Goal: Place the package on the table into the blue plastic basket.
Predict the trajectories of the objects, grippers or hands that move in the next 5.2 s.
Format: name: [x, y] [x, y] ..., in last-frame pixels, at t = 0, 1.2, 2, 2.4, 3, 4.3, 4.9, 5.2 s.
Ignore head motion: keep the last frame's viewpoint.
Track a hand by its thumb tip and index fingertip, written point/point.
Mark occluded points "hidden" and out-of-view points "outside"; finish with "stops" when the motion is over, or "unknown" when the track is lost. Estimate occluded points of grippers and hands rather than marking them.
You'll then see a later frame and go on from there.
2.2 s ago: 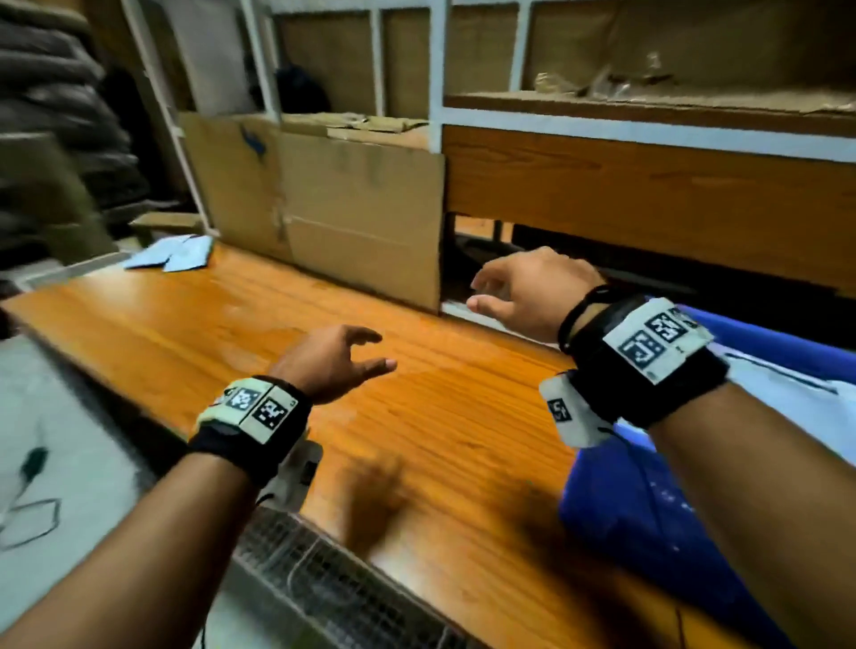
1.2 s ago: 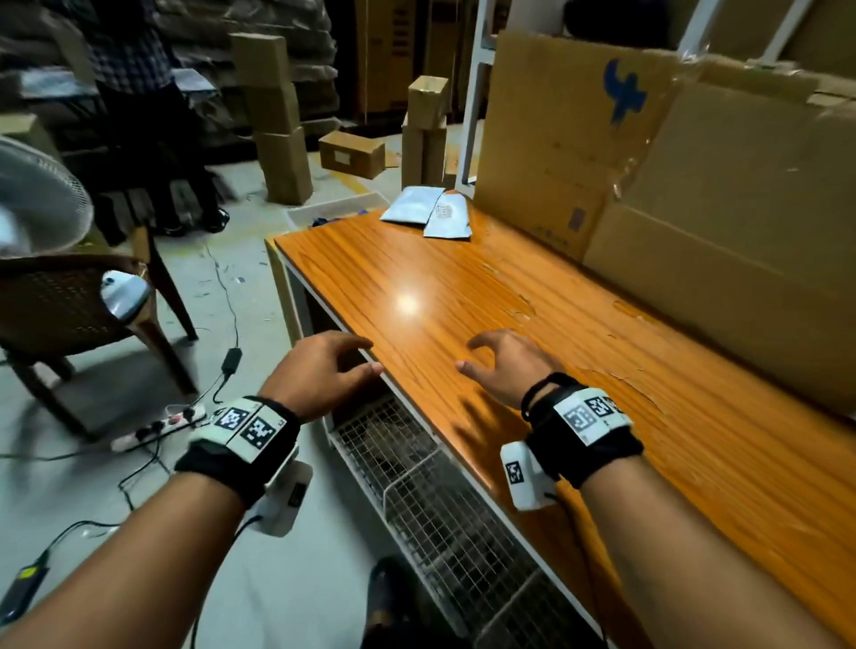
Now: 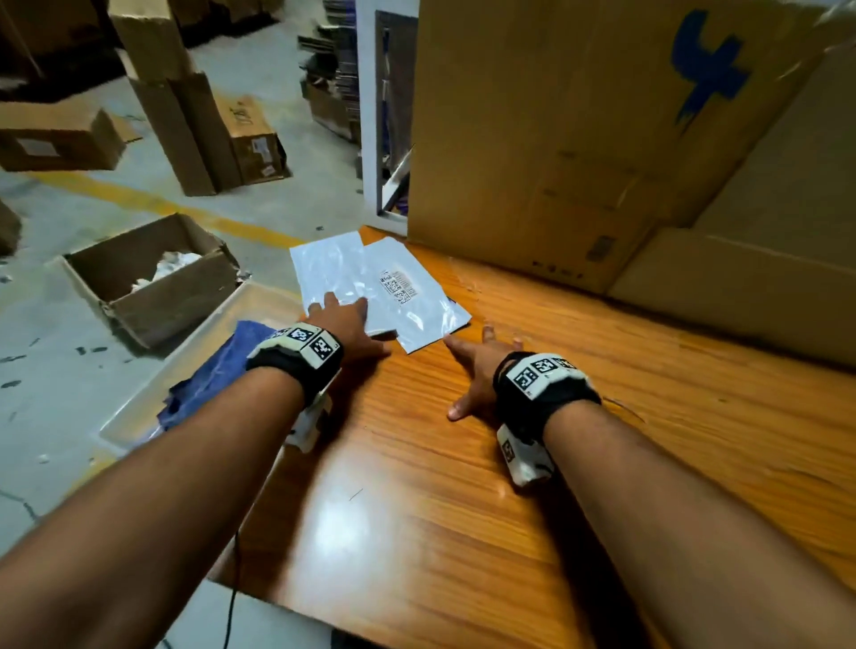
plain white package: [337, 277] [344, 342] [346, 344] [358, 334] [672, 356] outside outside outside
white package with barcode label: [409, 294] [396, 285] [444, 321] [464, 333] [793, 396] outside outside outside
left hand: [392, 351]/[362, 310] [368, 392]/[363, 339] [367, 393]/[362, 339] [357, 357]/[363, 348] [667, 397]/[682, 365] outside outside outside
right hand: [451, 415]/[449, 335] [396, 334]/[407, 292] [429, 364]/[440, 304] [469, 362]/[462, 327] [777, 429]/[811, 380] unknown

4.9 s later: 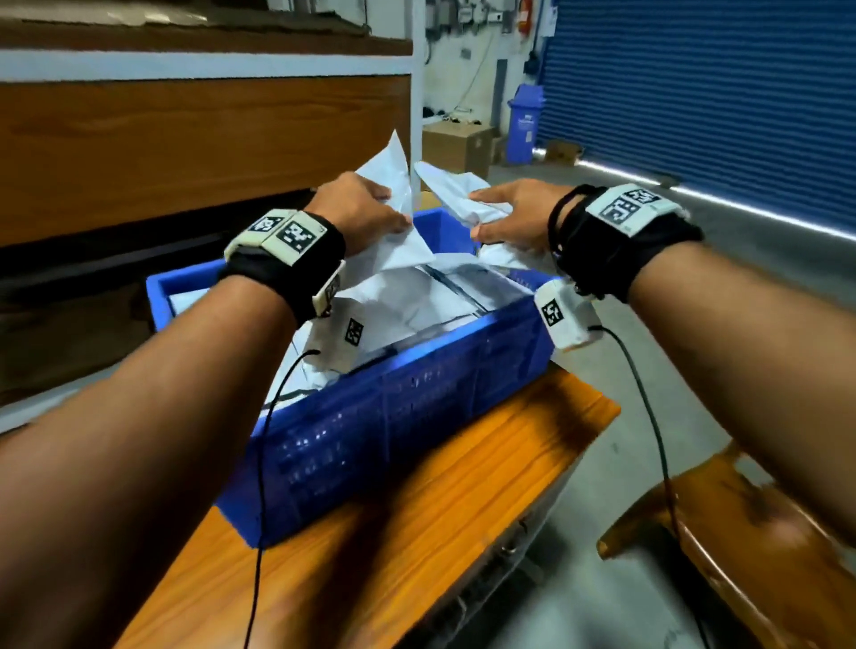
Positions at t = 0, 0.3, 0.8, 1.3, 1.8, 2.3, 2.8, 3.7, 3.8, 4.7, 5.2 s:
plain white package: [388, 214] [399, 224] [408, 269] [430, 273] [436, 272] [431, 280] [430, 276] [422, 305] stops
white package with barcode label: [476, 214] [456, 241] [471, 244] [489, 269] [489, 271] [496, 293] stops
left hand: [411, 214]/[388, 193] [412, 246]/[395, 223] [410, 230]/[388, 238] [412, 259]/[410, 243] [423, 283]/[387, 234] [375, 319]/[354, 275] [343, 321]/[334, 265] [345, 331]/[319, 290] [345, 345]/[332, 302] [315, 411]/[290, 397] [350, 472]/[293, 474]
right hand: [471, 233]/[470, 195] [453, 248]/[448, 221] [454, 230]/[476, 239] [480, 244]/[463, 252] [483, 271]/[437, 244] [442, 303]/[389, 273] [439, 282]/[393, 249] [431, 299]/[396, 272] [429, 299]/[393, 272] [456, 361]/[423, 304] [481, 394]/[445, 339]

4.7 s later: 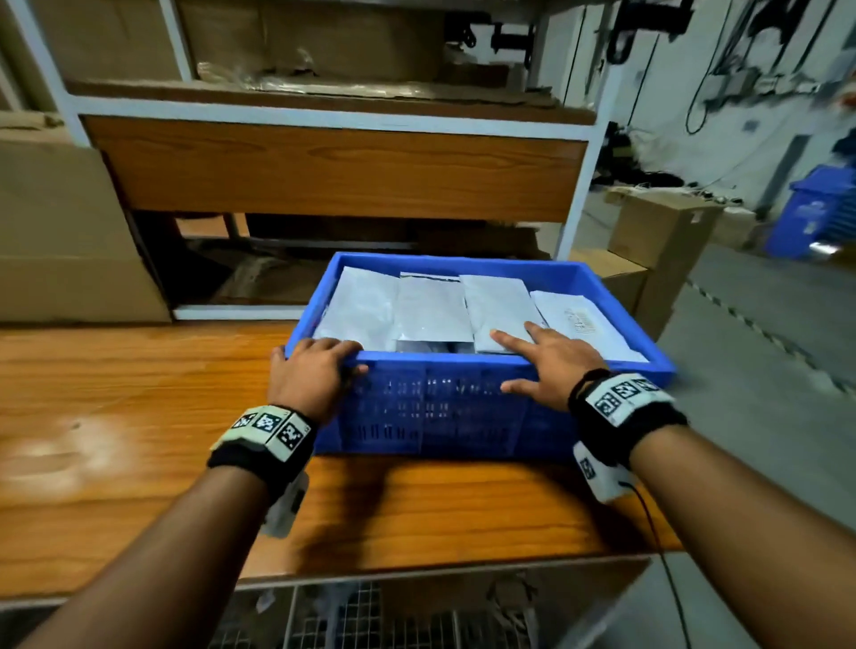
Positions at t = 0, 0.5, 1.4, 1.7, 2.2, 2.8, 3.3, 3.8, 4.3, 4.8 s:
blue plastic basket: [475, 355] [475, 355] [475, 355] [475, 355] [438, 396] [416, 413] [425, 423] [440, 436] [449, 441] [449, 448]
left hand: [368, 366]/[361, 351] [350, 401]/[330, 394] [307, 358]/[314, 319] [299, 362]/[309, 325] [317, 325]/[315, 305] [327, 414]/[316, 395] [365, 388]/[299, 368] [387, 410]/[306, 364] [355, 381]/[314, 351] [370, 393]/[310, 352]
right hand: [499, 386]/[492, 328] [488, 411]/[483, 356] [601, 362]/[593, 330] [612, 367]/[604, 333] [620, 386]/[616, 354] [597, 434]/[603, 412] [514, 335]/[505, 306] [465, 321]/[448, 307] [471, 332]/[468, 311] [496, 328]/[478, 316]

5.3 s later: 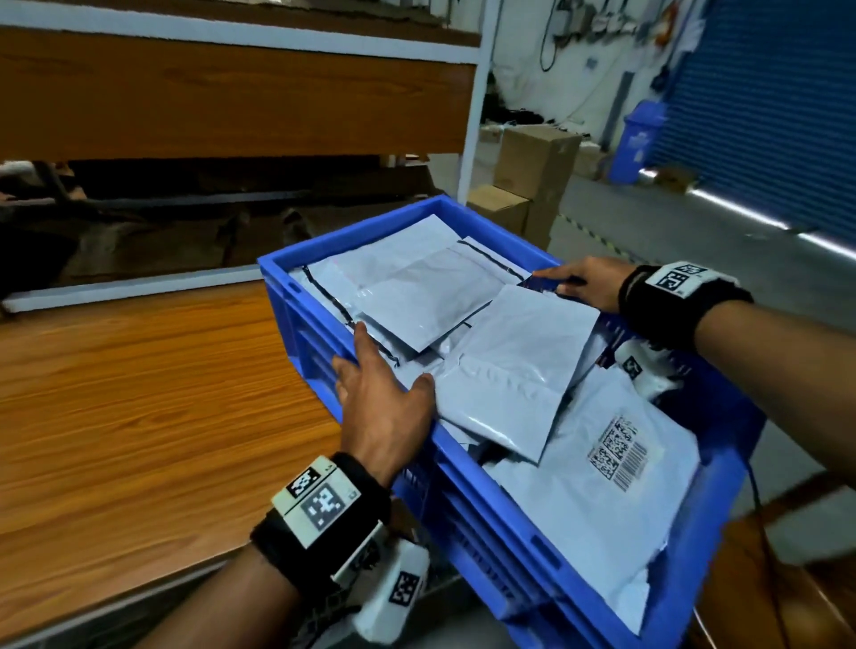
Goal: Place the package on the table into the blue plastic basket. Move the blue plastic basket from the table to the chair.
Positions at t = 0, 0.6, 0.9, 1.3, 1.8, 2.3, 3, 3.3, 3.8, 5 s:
blue plastic basket: [506, 415] outside outside outside [812, 612] [788, 607] [796, 602] [813, 607] [820, 605] outside
left hand: [427, 370]/[361, 315] outside/[754, 498] outside/[820, 561] outside/[796, 566] [793, 592]/[760, 549] [756, 599]/[728, 555] [767, 597]/[708, 551] [769, 618]/[716, 567] [773, 623]/[729, 574] outside
right hand: [557, 287]/[534, 273] outside outside outside outside/[850, 558] [851, 582]/[831, 562] [837, 596]/[843, 571] [841, 606]/[850, 582] [832, 592]/[838, 570] outside/[498, 614]

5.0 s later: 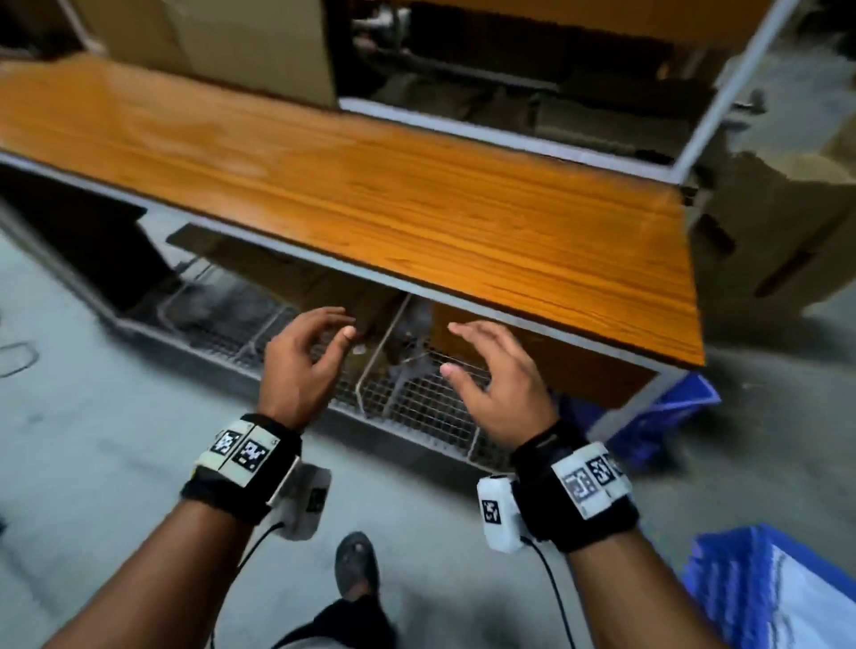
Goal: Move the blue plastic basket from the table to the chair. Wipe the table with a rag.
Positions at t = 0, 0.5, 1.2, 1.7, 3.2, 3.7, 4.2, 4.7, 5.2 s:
blue rag: hidden hidden hidden outside outside outside outside [17, 65] outside
left hand: [350, 331]/[356, 327] [8, 251]/outside outside outside outside outside outside outside [11, 72]/[28, 62]
right hand: [446, 367]/[450, 328] [168, 232]/[180, 207] [6, 106]/[10, 93] outside outside outside outside [51, 68]/[73, 71] [81, 94]/[112, 76]

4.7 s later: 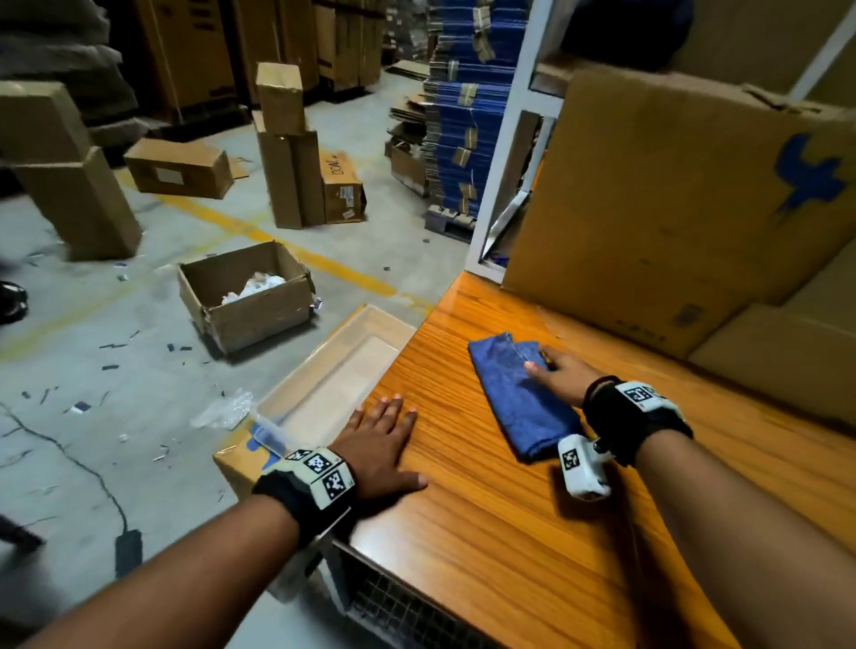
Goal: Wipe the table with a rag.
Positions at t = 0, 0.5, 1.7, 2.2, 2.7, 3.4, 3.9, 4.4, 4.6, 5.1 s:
blue rag: [523, 396] [550, 391] [492, 320] [490, 301] [533, 315] [500, 316] [521, 357] [488, 353] [481, 370] [524, 395]
left hand: [428, 480]/[413, 406] [534, 425]/[508, 368] [499, 330]/[491, 308] [498, 314]/[493, 293] [538, 332]/[540, 310] [509, 332]/[509, 309] [530, 382]/[536, 352] [501, 374]/[504, 344] [490, 388]/[497, 358] [532, 421]/[539, 385]
right hand: [523, 367]/[528, 356] [561, 414]/[571, 357] [558, 415]/[567, 360] [561, 416]/[568, 360] [561, 417]/[568, 359] [560, 417]/[568, 360] [559, 416]/[570, 360] stops

